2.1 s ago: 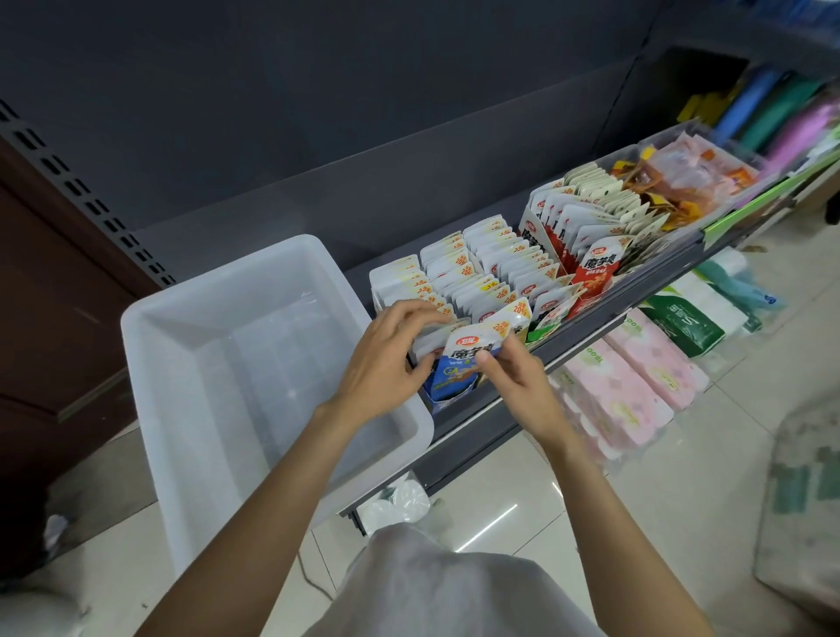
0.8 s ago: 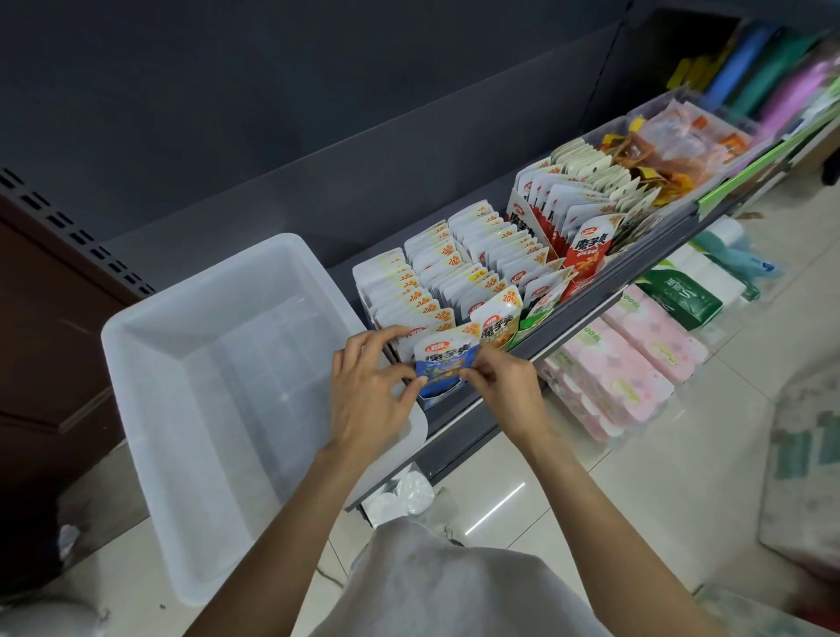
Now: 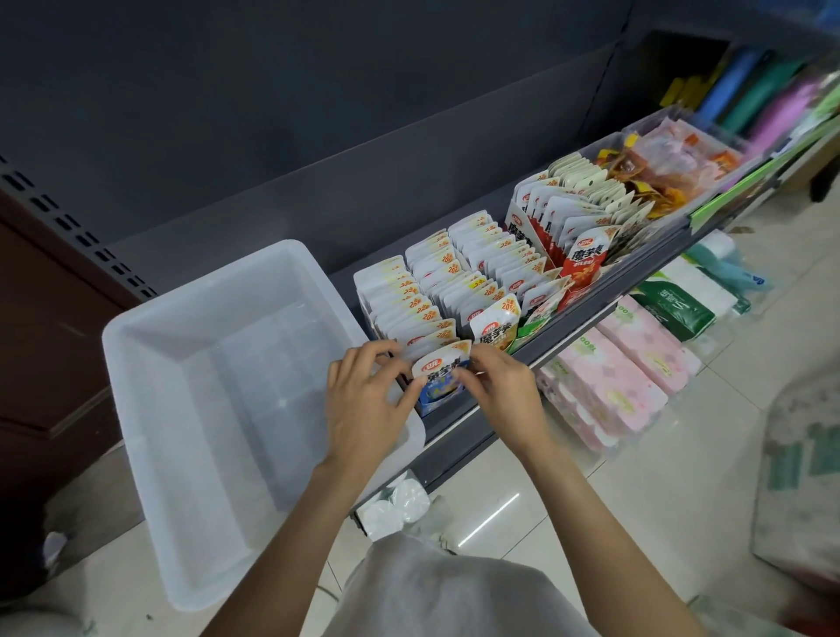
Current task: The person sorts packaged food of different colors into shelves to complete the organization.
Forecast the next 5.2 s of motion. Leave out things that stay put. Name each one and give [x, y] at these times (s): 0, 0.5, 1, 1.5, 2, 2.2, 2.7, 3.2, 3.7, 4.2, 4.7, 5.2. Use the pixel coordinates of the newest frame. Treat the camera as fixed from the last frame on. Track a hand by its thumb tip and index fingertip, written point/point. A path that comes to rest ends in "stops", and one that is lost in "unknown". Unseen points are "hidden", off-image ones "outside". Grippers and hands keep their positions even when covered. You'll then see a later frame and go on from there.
red box of snack pouches: [560, 231] [560, 231] [560, 231] [560, 231] [560, 231] [560, 231] [560, 231] [565, 238] [566, 231] [558, 236] [540, 247] [538, 234]
left hand: [421, 374]/[407, 370] [430, 369]/[421, 357] [420, 366]/[409, 353] [472, 358]/[474, 351] [630, 349]/[631, 331] [600, 244]/[610, 226] [555, 193]/[552, 175] [548, 196]/[542, 192] [576, 207]/[548, 184] [550, 208]/[539, 200] [521, 213]/[523, 200] [571, 212]/[518, 194]
right hand: [454, 372]/[462, 363] [448, 381]/[462, 358] [437, 377]/[456, 355] [529, 352]/[525, 343] [677, 373]/[656, 360] [679, 264]/[661, 252] [586, 159]/[573, 152] [548, 183]/[522, 164] [562, 181]/[555, 177] [542, 184]/[527, 173] [532, 191]/[518, 185] [526, 192]/[515, 185]

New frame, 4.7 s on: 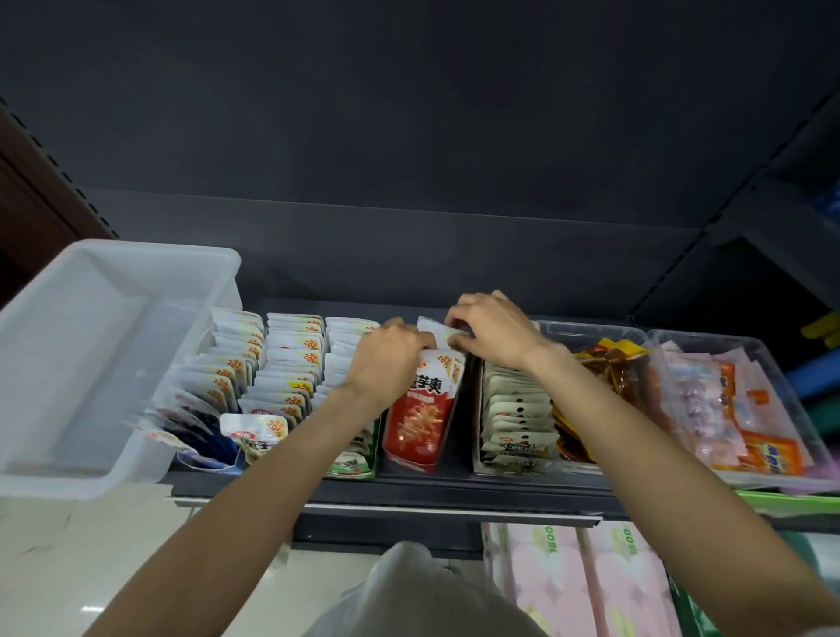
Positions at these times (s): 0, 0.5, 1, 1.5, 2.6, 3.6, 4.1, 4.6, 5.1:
red box of snack pouches: [427, 394] [431, 379] [434, 371] [437, 357] [447, 370] stops
left hand: [414, 347]/[433, 336] [475, 381]/[416, 326] [465, 361]/[415, 320] [461, 374]/[400, 327] [456, 402]/[405, 334] [457, 357]/[413, 314] [445, 337]/[417, 307] [438, 325]/[418, 299] [433, 361]/[416, 327]
right hand: [446, 332]/[445, 319] [437, 330]/[444, 316] [446, 317]/[441, 319] [470, 300]/[455, 285] [462, 319]/[451, 282] [475, 336]/[474, 292] [470, 332]/[480, 289] [470, 317]/[471, 297] [482, 344]/[482, 328]

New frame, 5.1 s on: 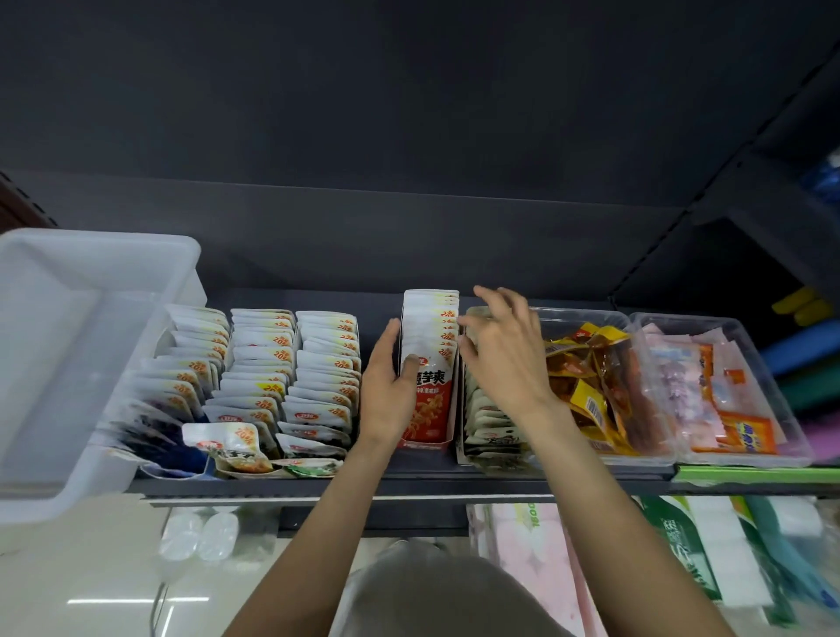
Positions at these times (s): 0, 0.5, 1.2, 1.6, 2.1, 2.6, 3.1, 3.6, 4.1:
red box of snack pouches: [429, 366] [429, 363] [429, 367] [436, 385] [427, 388] stops
green box of snack pouches: [322, 391] [322, 391] [322, 391] [322, 391] [322, 391] [331, 398] [350, 375] [351, 379] [345, 375]
left hand: [413, 354]/[394, 318] [436, 349]/[392, 309] [423, 357]/[402, 330] [437, 378]/[422, 344] [346, 373]/[358, 337] [314, 320]/[321, 305] [342, 293]/[341, 285] [334, 303]/[338, 296] [340, 303]/[349, 290]
right hand: [463, 335]/[463, 318] [459, 330]/[461, 302] [440, 299]/[431, 280] [431, 308]/[428, 291] [389, 314]/[373, 295] [368, 317]/[352, 324] [381, 292]/[367, 284] [365, 320]/[363, 299] [364, 303]/[363, 299]

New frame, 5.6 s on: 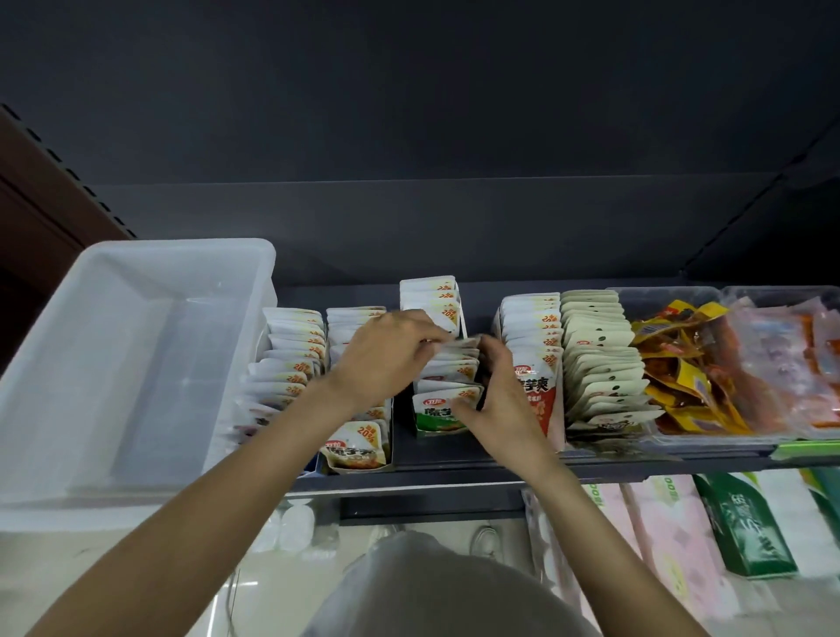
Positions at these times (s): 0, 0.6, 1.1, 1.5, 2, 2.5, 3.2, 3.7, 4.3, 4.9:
left hand: [441, 339]/[455, 322] [447, 343]/[422, 314] [440, 349]/[417, 318] [432, 352]/[411, 322] [434, 327]/[409, 306] [440, 321]/[410, 300] [438, 340]/[409, 311] [422, 305]/[402, 287] [413, 300]/[394, 284] [431, 349]/[401, 328]
right hand: [451, 401]/[476, 335] [454, 354]/[465, 311] [464, 338]/[470, 306] [472, 347]/[474, 312] [440, 296]/[438, 279] [458, 305]/[430, 295] [443, 348]/[465, 295] [459, 301]/[470, 259] [460, 274]/[454, 240] [454, 363]/[463, 314]

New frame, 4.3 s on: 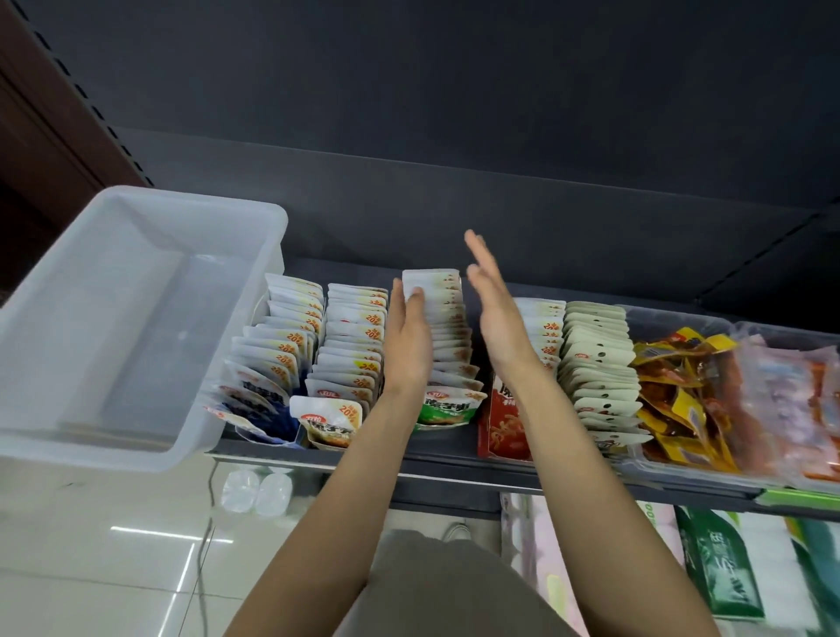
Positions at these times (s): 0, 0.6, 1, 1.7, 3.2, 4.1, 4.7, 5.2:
green box of snack pouches: [441, 349] [434, 347] [432, 344] [441, 359] [466, 366] stops
left hand: [416, 286]/[400, 269] [426, 338]/[400, 313] [426, 342]/[397, 313] [437, 356]/[414, 312] [416, 379]/[419, 327] [342, 325]/[348, 305] [343, 319]/[357, 311] [353, 336]/[358, 318]
right hand: [466, 267]/[467, 232] [448, 357]/[464, 309] [442, 353]/[463, 309] [460, 367]/[471, 330] [487, 364]/[493, 322] [383, 320]/[383, 303] [367, 336]/[381, 311] [366, 346]/[361, 323]

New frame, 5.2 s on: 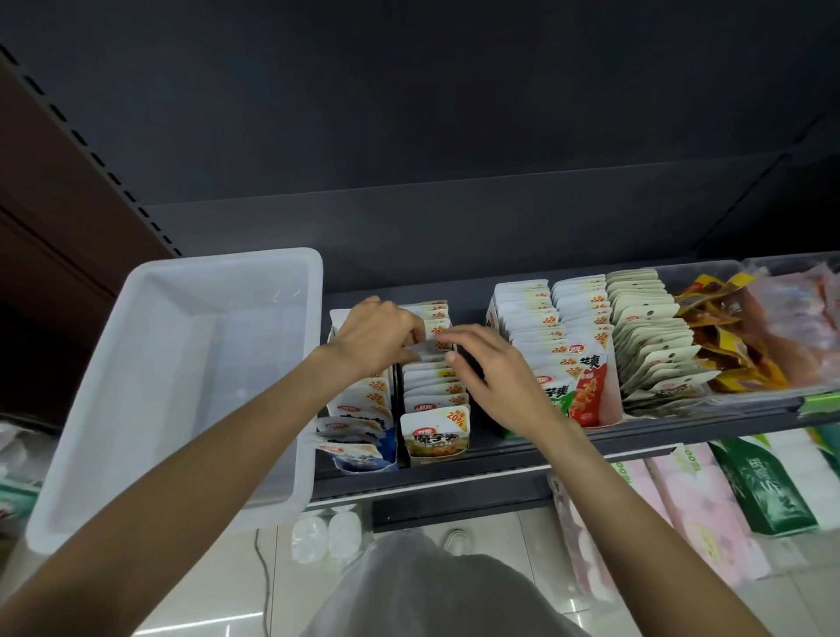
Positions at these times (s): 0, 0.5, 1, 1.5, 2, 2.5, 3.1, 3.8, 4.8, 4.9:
brown box of snack pouches: [432, 382] [431, 382] [428, 381] [435, 379] [463, 377] [457, 363] stops
left hand: [426, 349]/[423, 333] [420, 333]/[417, 325] [420, 358]/[408, 312] [456, 396]/[425, 357] [466, 391]/[433, 360] [442, 373]/[427, 334] [447, 358]/[419, 326] [429, 355]/[426, 330] [444, 351]/[439, 324] [451, 353]/[448, 327]
right hand: [450, 353]/[437, 334] [450, 359]/[452, 321] [478, 378]/[469, 345] [449, 410]/[468, 353] [468, 414]/[479, 351] [462, 380]/[482, 326] [469, 369]/[478, 321] [484, 390]/[480, 384] [460, 313]/[447, 293] [455, 314]/[446, 294]

